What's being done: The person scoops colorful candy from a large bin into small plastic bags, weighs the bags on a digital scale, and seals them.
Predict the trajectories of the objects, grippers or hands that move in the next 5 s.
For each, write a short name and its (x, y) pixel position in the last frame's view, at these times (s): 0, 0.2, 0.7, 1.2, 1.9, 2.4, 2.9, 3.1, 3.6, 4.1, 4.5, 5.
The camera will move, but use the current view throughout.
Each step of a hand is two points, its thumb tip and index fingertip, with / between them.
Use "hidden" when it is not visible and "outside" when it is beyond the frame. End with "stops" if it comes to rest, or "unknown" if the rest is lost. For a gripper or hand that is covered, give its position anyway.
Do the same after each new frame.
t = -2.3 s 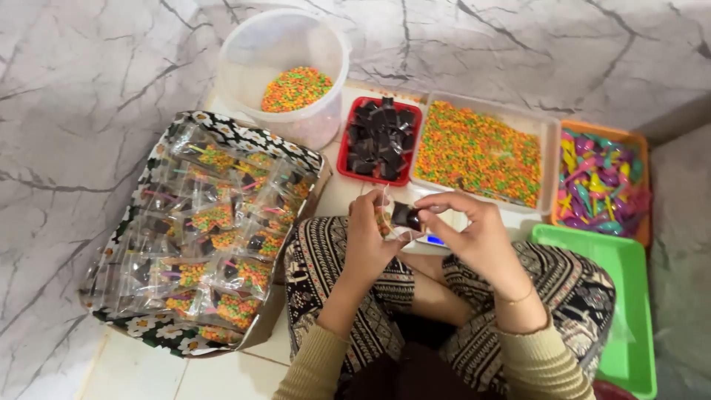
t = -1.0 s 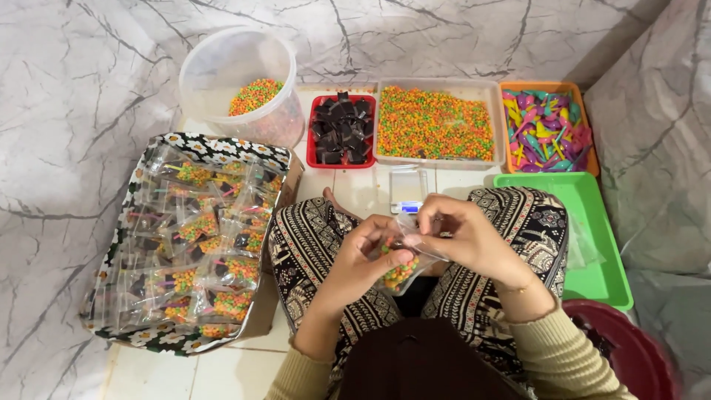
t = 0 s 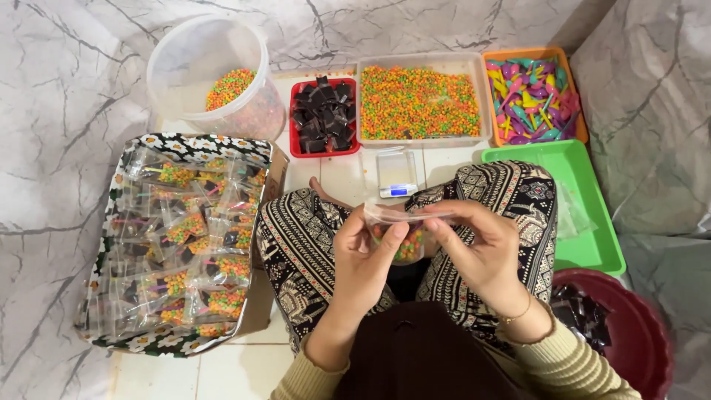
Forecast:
small clear plastic candy bag: (403, 232) (399, 235) (397, 233) (391, 238) (380, 249) (180, 259) (211, 231) (204, 235) (206, 212) hidden hidden hidden
small clear plastic candy bag: hidden hidden hidden hidden hidden hidden hidden hidden hidden hidden (533, 179) (525, 157)
left hand: (411, 227)/(405, 213) (396, 224)/(399, 217) (398, 227)/(402, 221) (392, 228)/(398, 222) (376, 251)/(381, 233) (179, 268)/(161, 258) (203, 242)/(202, 242) (202, 251)/(168, 257) (212, 245)/(208, 239) (323, 188)/(323, 180) (356, 187)/(357, 180) (398, 183)/(399, 176)
right hand: (428, 223)/(429, 209) (426, 221)/(424, 213) (417, 221)/(414, 214) (411, 222)/(406, 219) (405, 238)/(407, 227) (392, 224)/(383, 192) (440, 198)/(439, 179) (432, 199)/(430, 181) (520, 190)/(521, 172) (594, 209)/(594, 200) (548, 173)/(547, 171) (538, 151)/(539, 149)

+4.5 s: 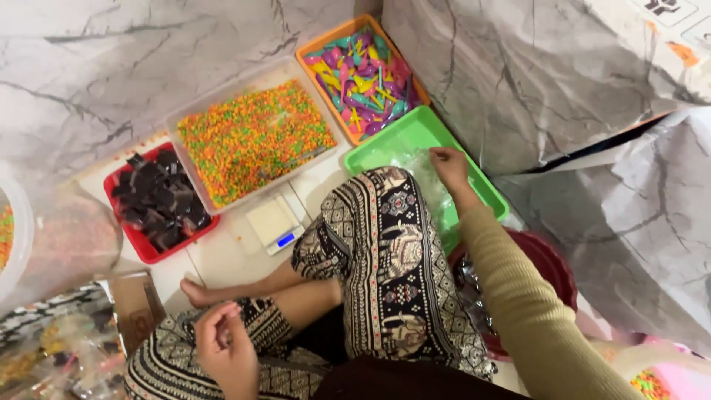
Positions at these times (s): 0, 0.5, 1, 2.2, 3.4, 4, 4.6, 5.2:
small clear plastic candy bag: (422, 167) (404, 152) (330, 196) (343, 204) (327, 144) (315, 158) (231, 177) (164, 192)
small yellow plastic spoon: hidden hidden hidden hidden hidden (322, 140) (235, 178) (166, 204)
metal spoon: (283, 170) (283, 170) (283, 170) (283, 170) (283, 170) (283, 170) (283, 170) (238, 144)
left hand: (235, 316)/(232, 307) (280, 283)/(277, 275) (348, 231)/(338, 213) (344, 219)/(336, 223) (354, 159)/(322, 116) (341, 170)/(306, 128) (263, 181)/(223, 157) (191, 188)/(142, 171)
right hand: (432, 156)/(431, 153) (413, 141)/(412, 139) (341, 226)/(343, 219) (348, 208)/(353, 192) (393, 103)/(395, 101) (337, 131)/(338, 119) (299, 146)/(296, 144) (287, 133)/(282, 137)

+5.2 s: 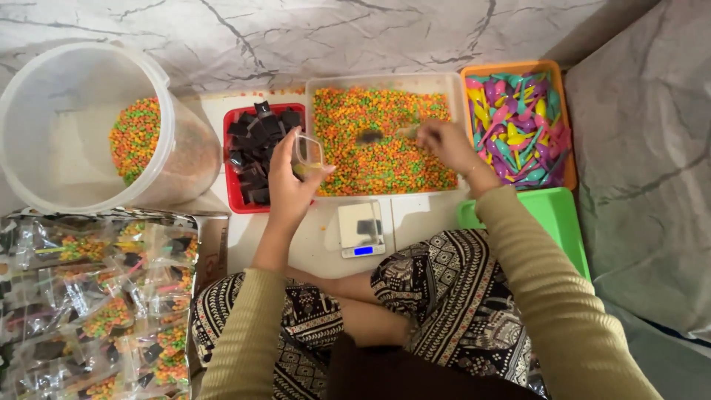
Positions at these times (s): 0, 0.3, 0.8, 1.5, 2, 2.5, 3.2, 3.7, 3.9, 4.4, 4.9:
small clear plastic candy bag: (308, 157) (303, 160) (311, 160) (346, 146) (313, 146) (319, 158) (322, 152) (308, 154) (313, 157) (348, 149) (327, 150)
small yellow plastic spoon: (304, 169) (299, 172) hidden hidden (315, 155) (318, 169) (318, 157) (305, 162) (312, 164) (318, 159) (324, 154)
metal spoon: (387, 134) (357, 117) (373, 160) (369, 127) (377, 179) (383, 147) (386, 135) (371, 173) (377, 150) (369, 137) (381, 175)
left hand: (334, 165)/(297, 127) (330, 167)/(295, 131) (325, 173)/(303, 141) (372, 161)/(339, 131) (339, 151)/(305, 130) (341, 171)/(312, 137) (342, 153)/(329, 141) (336, 160)/(300, 138) (342, 162)/(306, 139) (368, 163)/(337, 131) (354, 152)/(328, 135)
right hand: (424, 137)/(418, 139) (384, 120)/(380, 124) (403, 157)/(396, 157) (414, 128)/(405, 129) (392, 177)/(389, 179) (428, 146)/(418, 144) (417, 132)/(418, 136) (388, 172)/(382, 171) (411, 152)/(404, 149) (404, 131)/(401, 134) (400, 171)/(395, 175)

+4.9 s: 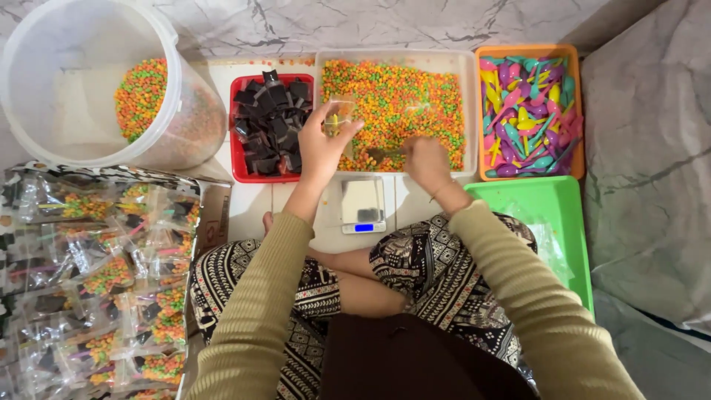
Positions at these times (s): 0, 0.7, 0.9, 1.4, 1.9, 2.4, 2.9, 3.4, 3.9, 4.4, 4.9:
small clear plastic candy bag: (338, 119) (337, 121) (350, 117) (347, 134) (355, 186) (369, 201) (371, 183) (361, 203) stops
small yellow plastic spoon: (334, 122) hidden hidden hidden hidden (375, 201) (382, 180) (374, 194) stops
metal spoon: (389, 152) (403, 90) (386, 94) (419, 152) (415, 149) stops
left hand: (365, 122)/(339, 104) (359, 138)/(333, 111) (372, 135)/(347, 105) (370, 134)/(353, 120) (378, 194)/(346, 153) (275, 239)/(223, 215) (246, 261)/(232, 253) (235, 255)/(236, 253) (244, 249)/(242, 252) stops
right hand: (408, 150)/(403, 153) (446, 86)/(441, 86) (423, 91)/(419, 93) (439, 151)/(440, 159) (355, 214)/(356, 189) (386, 203)/(390, 200) (402, 183)/(402, 175) (442, 182)/(433, 164) (503, 205)/(491, 195) (499, 205)/(486, 195) (493, 212)/(479, 205)

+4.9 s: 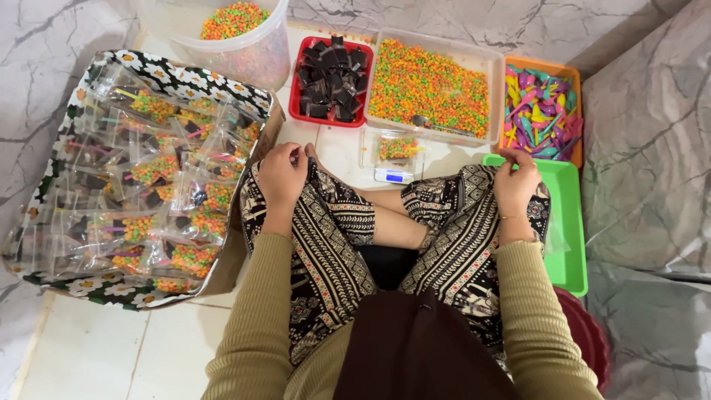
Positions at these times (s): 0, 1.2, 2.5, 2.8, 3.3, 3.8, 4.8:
small clear plastic candy bag: (399, 149) (399, 149) (356, 120) (316, 120) (313, 125) (326, 127) (401, 224)
small yellow plastic spoon: (408, 148) (408, 148) hidden hidden hidden hidden (414, 222)
dark chocolate sachet: hidden hidden hidden hidden hidden (345, 80) (395, 208)
left hand: (302, 153)/(300, 154) (300, 149)/(298, 152) (362, 144)/(352, 100) (336, 127)/(305, 89) (334, 131)/(306, 98) (341, 132)/(313, 94) (423, 216)/(409, 191)
right hand: (510, 162)/(499, 153) (488, 163)/(480, 160) (353, 129)/(354, 124) (351, 83)/(343, 80) (341, 110)/(342, 96) (345, 88)/(352, 77) (422, 224)/(424, 226)

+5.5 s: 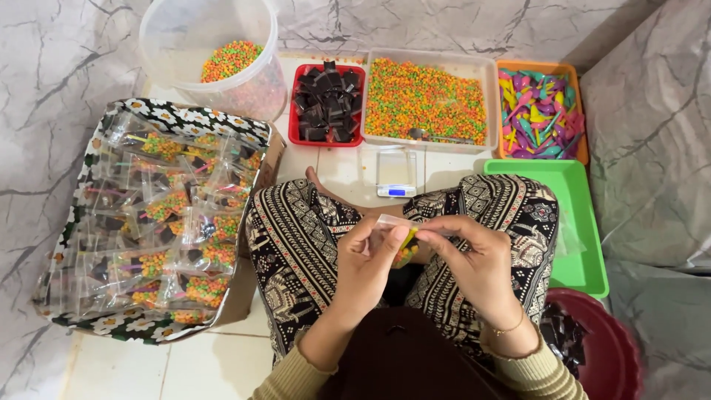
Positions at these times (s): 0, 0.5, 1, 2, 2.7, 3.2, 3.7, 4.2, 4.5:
small clear plastic candy bag: (399, 240) (409, 238) (409, 236) (370, 239) (211, 188) (225, 190) (224, 187) hidden hidden
small yellow plastic spoon: (408, 237) (409, 234) (409, 234) (379, 233) (201, 180) (219, 190) hidden hidden hidden
left hand: (408, 232)/(413, 224) (407, 229)/(412, 222) (397, 219)/(410, 215) (363, 230)/(371, 222) (185, 182)/(186, 181) (204, 198)/(199, 186) (294, 180)/(283, 167) (327, 191)/(328, 181) (325, 192)/(327, 184)
right hand: (421, 234)/(424, 226) (431, 227)/(429, 219) (423, 229)/(422, 224) (399, 224)/(399, 219) (514, 180)/(516, 170) (545, 194)/(544, 185) (545, 194)/(544, 188) (590, 213)/(590, 208) (556, 206)/(555, 203)

